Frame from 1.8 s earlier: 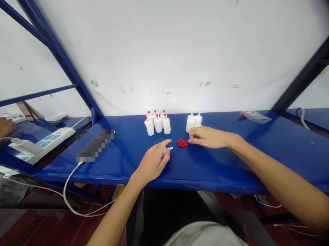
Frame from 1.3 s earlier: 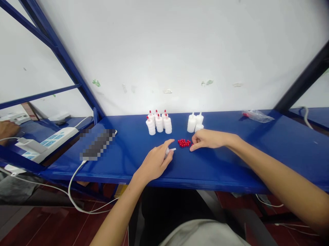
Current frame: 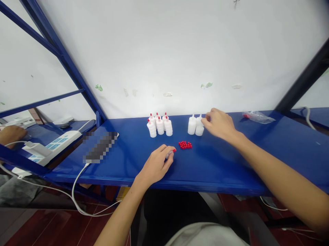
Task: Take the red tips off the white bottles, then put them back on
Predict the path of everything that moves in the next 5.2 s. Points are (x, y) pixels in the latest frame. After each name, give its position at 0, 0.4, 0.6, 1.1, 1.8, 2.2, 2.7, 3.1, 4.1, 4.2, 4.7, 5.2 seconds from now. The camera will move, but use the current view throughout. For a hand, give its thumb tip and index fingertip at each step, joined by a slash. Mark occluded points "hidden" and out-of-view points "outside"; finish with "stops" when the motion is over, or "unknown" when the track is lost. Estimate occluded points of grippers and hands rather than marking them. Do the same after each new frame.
white nozzle cap: (169, 155) (168, 156) (170, 156) (168, 156) (171, 155) (171, 156) (186, 130) (201, 120) hidden hidden (202, 120) (202, 120)
white nozzle cap: (151, 124) (151, 124) (151, 124) (151, 124) (151, 124) (151, 124) (151, 124) (151, 124) (165, 153) (164, 152) (166, 153) (170, 160)
small red tip: (174, 150) (174, 151) (175, 152) (180, 144) hidden hidden hidden hidden hidden hidden hidden hidden
small red tip: (149, 120) (149, 120) (149, 120) (149, 120) (149, 120) (149, 120) (149, 120) (149, 121) (168, 148) (167, 146) (170, 148) (176, 154)
left hand: (173, 154)/(177, 151) (173, 154)/(176, 153) (174, 156)/(176, 155) (172, 153)/(177, 149) (175, 155)/(179, 151) (179, 158)/(178, 149) (158, 134)/(151, 126) (154, 124)/(150, 123) (170, 155)/(169, 156) (170, 155)/(169, 155) (172, 154)/(170, 155) (173, 160)/(173, 161)
right hand: (205, 118)/(207, 124) (191, 127)/(199, 135) (176, 155)/(178, 152) (180, 142)/(190, 150) (196, 145)/(198, 146) (188, 145)/(191, 147) (191, 126)/(195, 133) (203, 115)/(206, 123) (191, 134)/(191, 137) (192, 134)/(189, 135) (183, 139)/(185, 144) (174, 160)/(183, 163)

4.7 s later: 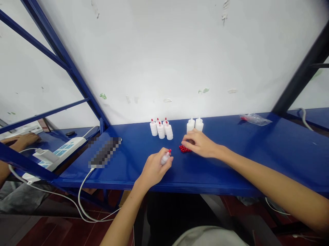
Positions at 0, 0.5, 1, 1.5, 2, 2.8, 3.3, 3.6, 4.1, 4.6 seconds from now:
white nozzle cap: (167, 156) (170, 163) (168, 157) (169, 158) (171, 157) (188, 139) stops
small red tip: (170, 151) (176, 157) (180, 148) hidden hidden hidden hidden hidden hidden hidden
small red tip: hidden hidden hidden hidden hidden (174, 157) (178, 152) (181, 148) hidden hidden
left hand: (172, 157)/(170, 159) (173, 163)/(173, 164) (171, 158)/(172, 154) (172, 159)/(172, 155) (176, 162)/(173, 154) (172, 161)/(173, 160) (170, 163)/(172, 167) (168, 158)/(172, 162) (171, 158)/(173, 163) (176, 159)/(175, 154)
right hand: (182, 143)/(184, 147) (174, 163)/(183, 166) (188, 155)/(193, 156) (188, 152)/(192, 152) (176, 155)/(178, 159) (176, 159)/(186, 161) (174, 163)/(181, 167) (184, 150)/(189, 154) (190, 154)/(193, 154) (178, 156)/(181, 159)

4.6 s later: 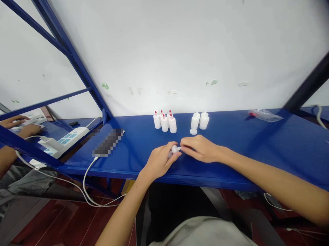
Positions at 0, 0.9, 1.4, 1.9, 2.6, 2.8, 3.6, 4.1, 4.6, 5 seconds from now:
white nozzle cap: (175, 149) (188, 136) (194, 129) (194, 129) (194, 129) (194, 129) hidden hidden hidden hidden
white nozzle cap: hidden (173, 150) (175, 155) (173, 151) (173, 153) (173, 153) (200, 122) (194, 127) stops
small red tip: hidden (178, 147) (179, 151) (192, 141) hidden hidden hidden hidden hidden hidden
left hand: (180, 152)/(179, 146) (177, 153)/(179, 149) (179, 156)/(179, 158) (175, 152)/(180, 145) (176, 154)/(180, 150) (176, 154)/(180, 149) (178, 152)/(178, 143) (173, 153)/(175, 151) (178, 155)/(175, 156) (179, 159)/(175, 159)
right hand: (182, 148)/(185, 152) (183, 141)/(185, 143) (178, 153)/(185, 157) (193, 141)/(199, 143) (194, 148)/(201, 150) (193, 146)/(199, 148) (199, 116)/(202, 126) (194, 118)/(202, 127) (181, 153)/(178, 150) (178, 154)/(181, 154)

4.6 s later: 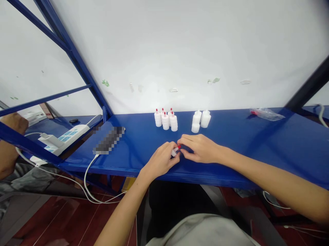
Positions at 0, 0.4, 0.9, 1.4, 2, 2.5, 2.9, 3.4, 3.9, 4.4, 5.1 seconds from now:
white nozzle cap: (174, 152) (175, 156) hidden hidden (176, 151) (175, 152) (173, 152) (174, 152) (197, 116) (197, 118) (196, 120)
white nozzle cap: hidden hidden hidden hidden hidden hidden hidden hidden (172, 150) (173, 153) (177, 157)
small red tip: hidden hidden hidden hidden hidden hidden hidden hidden (176, 147) (178, 148) (183, 143)
right hand: (182, 150)/(179, 148) (179, 152)/(182, 152) (179, 154)/(183, 157) (179, 152)/(183, 155) (182, 140)/(185, 141) (199, 131)/(193, 128) (195, 144)/(195, 145) (185, 153)/(185, 148) (202, 119)/(203, 123) (196, 122)/(197, 127) (182, 155)/(184, 157)

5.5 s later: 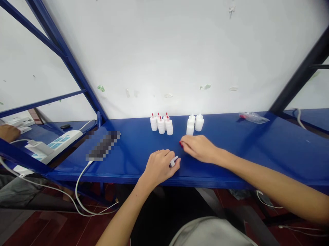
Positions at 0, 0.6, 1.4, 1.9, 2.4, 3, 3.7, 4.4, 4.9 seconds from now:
white nozzle cap: (173, 162) (173, 156) (175, 158) (193, 119) (192, 123) stops
white nozzle cap: (169, 122) (169, 122) (169, 122) (169, 122) (169, 123) (163, 142) (176, 158) stops
small red tip: (168, 118) (168, 118) (168, 118) (168, 118) (168, 119) (163, 137) (180, 155) (182, 143) hidden
left hand: (178, 159)/(171, 163) (177, 157)/(174, 161) (182, 163)/(178, 160) (169, 127)/(166, 122) (174, 124)/(169, 121) (166, 145)/(164, 139) (177, 162)/(176, 157) stops
right hand: (183, 145)/(183, 147) (190, 145)/(187, 146) (181, 156)/(182, 157) (197, 116)/(198, 118) (194, 119)/(194, 121) (180, 145)/(192, 152) (181, 157)/(183, 158) (186, 147)/(186, 149) (189, 145)/(186, 145)

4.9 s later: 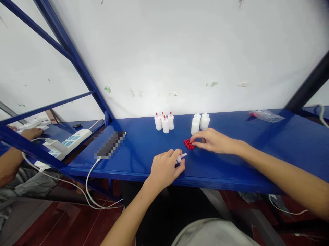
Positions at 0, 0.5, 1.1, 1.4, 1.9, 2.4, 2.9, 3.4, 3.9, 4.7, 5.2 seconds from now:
white nozzle cap: (179, 158) (179, 159) (180, 157) (204, 130) (203, 131) stops
white nozzle cap: hidden hidden hidden (175, 154) (177, 156) (180, 161) (180, 159) (180, 159) (192, 138) (203, 130) (203, 130)
small red tip: hidden hidden hidden (180, 150) (181, 149) (185, 156) (194, 142) hidden hidden hidden hidden
small red tip: hidden hidden hidden hidden hidden hidden hidden hidden (181, 155) (183, 155) (187, 149)
left hand: (182, 159)/(180, 156) (182, 160)/(181, 156) (186, 161)/(183, 150) (178, 155)/(178, 153) (181, 158)/(179, 155) (184, 163)/(182, 163) (183, 161)/(183, 157) (184, 161)/(183, 157) (184, 160)/(181, 145) (183, 160)/(182, 161) (179, 159)/(186, 152)
right hand: (193, 144)/(190, 145) (194, 151)/(196, 150) (185, 153)/(188, 156) (203, 125)/(208, 131) (197, 129)/(199, 135) (184, 159)/(191, 161) (198, 146)/(201, 148) (198, 149)/(202, 147) (197, 135)/(202, 140) (184, 159)/(186, 156) (187, 151)/(196, 159)

